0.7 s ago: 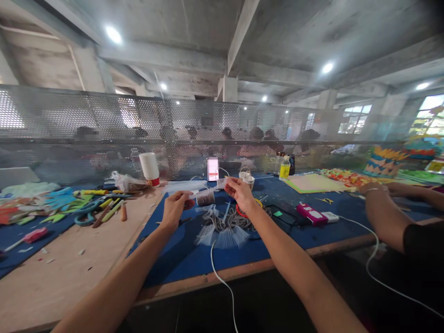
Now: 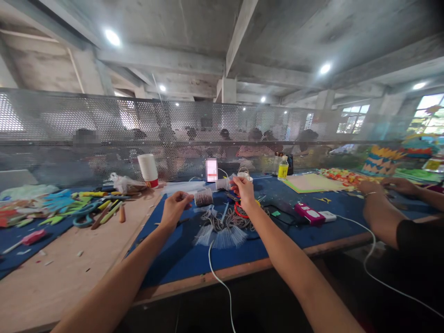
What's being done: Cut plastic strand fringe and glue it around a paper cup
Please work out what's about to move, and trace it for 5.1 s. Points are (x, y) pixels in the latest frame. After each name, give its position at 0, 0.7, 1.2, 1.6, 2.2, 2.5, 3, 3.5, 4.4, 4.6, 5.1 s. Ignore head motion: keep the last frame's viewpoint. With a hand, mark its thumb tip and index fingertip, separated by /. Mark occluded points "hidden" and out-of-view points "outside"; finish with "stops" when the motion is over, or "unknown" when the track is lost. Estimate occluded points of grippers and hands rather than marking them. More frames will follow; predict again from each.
left hand: (195, 195)/(190, 198) (196, 196)/(187, 198) (200, 199)/(196, 198) (207, 203)/(206, 202) (206, 202)/(206, 202) (205, 202)/(207, 203) (208, 198)/(205, 191) (208, 200)/(205, 186) (205, 202)/(200, 190) (206, 202)/(200, 189) (206, 204)/(203, 186)
right hand: (233, 177)/(234, 180) (238, 174)/(239, 176) (242, 173)/(243, 174) (238, 179)/(236, 176) (208, 203)/(208, 196) (211, 201)/(213, 199) (220, 194)/(219, 194) (216, 188)/(217, 190) (204, 191)/(208, 194) stops

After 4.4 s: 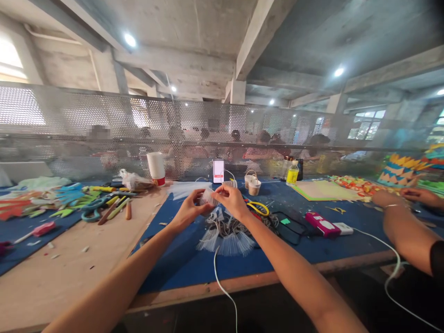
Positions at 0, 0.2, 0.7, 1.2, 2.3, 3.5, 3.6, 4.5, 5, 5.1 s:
twine-wrapped paper cup: (205, 198) (206, 198) (208, 201) (212, 212) stops
left hand: (212, 205)/(207, 192) (213, 205)/(207, 191) (213, 207)/(211, 187) (209, 201)/(210, 198) (206, 199)/(202, 202) (205, 198)/(201, 202) (205, 198)/(200, 202) (204, 200)/(197, 203) (204, 201)/(200, 197) (205, 201)/(201, 195)

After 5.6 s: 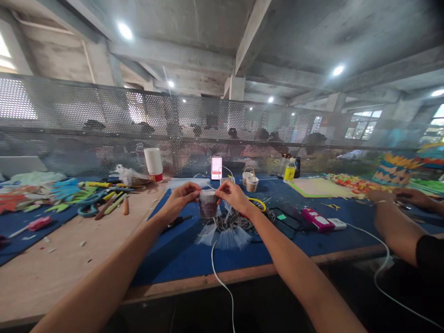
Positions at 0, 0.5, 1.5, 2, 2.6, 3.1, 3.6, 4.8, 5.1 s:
twine-wrapped paper cup: (209, 203) (208, 204) (206, 203) (208, 197) (208, 190) (208, 208) (206, 211) (208, 208) (208, 208)
left hand: (201, 193)/(200, 191) (201, 194)/(201, 195) (204, 199)/(202, 195) (204, 200)/(207, 202) (203, 194)/(205, 195) (204, 200)/(203, 201) (202, 203)/(202, 203) (200, 201)/(199, 202) (198, 201)/(198, 202)
right hand: (213, 192)/(220, 191) (213, 193)/(220, 191) (212, 200)/(212, 198) (214, 201)/(211, 201) (213, 197)/(210, 197) (212, 199)/(212, 198) (214, 206)/(213, 202) (214, 201)/(212, 197) (217, 194)/(212, 195)

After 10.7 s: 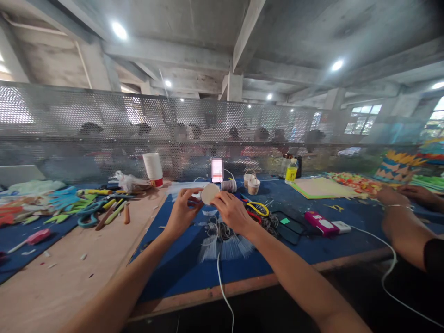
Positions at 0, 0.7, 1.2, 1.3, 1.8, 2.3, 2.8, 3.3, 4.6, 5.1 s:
twine-wrapped paper cup: (210, 195) (206, 198) (204, 204) (207, 206) (211, 212) (206, 209) (204, 209) (204, 208) (201, 206) (201, 206)
red and yellow scissors: (255, 210) (255, 210) (255, 210) (255, 210) (255, 210) (255, 210) (254, 211) (259, 204) (280, 200) (280, 200)
left hand: (204, 202)/(203, 191) (205, 202)/(198, 203) (200, 203)/(197, 203) (202, 205)/(200, 204) (204, 207)/(206, 204) (198, 203)/(198, 201) (196, 203)/(196, 201) (195, 202)/(195, 200) (194, 199)/(194, 198) (194, 199)/(195, 198)
right hand: (215, 205)/(210, 204) (209, 212)/(207, 211) (209, 205)/(208, 198) (209, 203)/(208, 193) (212, 203)/(209, 201) (245, 201)/(248, 199) (255, 208)/(256, 204) (260, 199)/(261, 200) (236, 199)/(240, 199) unknown

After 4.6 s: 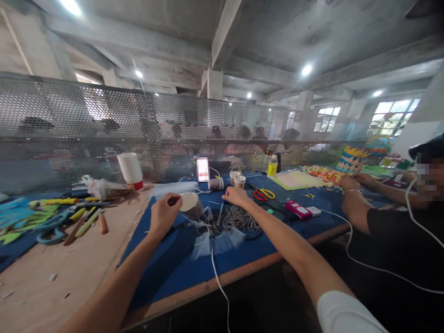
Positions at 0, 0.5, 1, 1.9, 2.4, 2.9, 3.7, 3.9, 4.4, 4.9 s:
blue hot glue gun: hidden hidden hidden (226, 204) (228, 201) (235, 186) (236, 178) (238, 177) (244, 173) (250, 169)
flat teal strip: (214, 203) (214, 203) hidden hidden hidden (224, 191) (215, 184) (214, 183) (205, 174) (212, 176)
left hand: (182, 199)/(182, 199) (182, 199)/(182, 198) (181, 200)/(181, 199) (181, 200)/(182, 199) (181, 200)/(181, 199) (184, 203)/(183, 202) (206, 188)/(203, 187) (216, 184)/(212, 183) (204, 180)/(202, 182) (215, 178)/(215, 181)

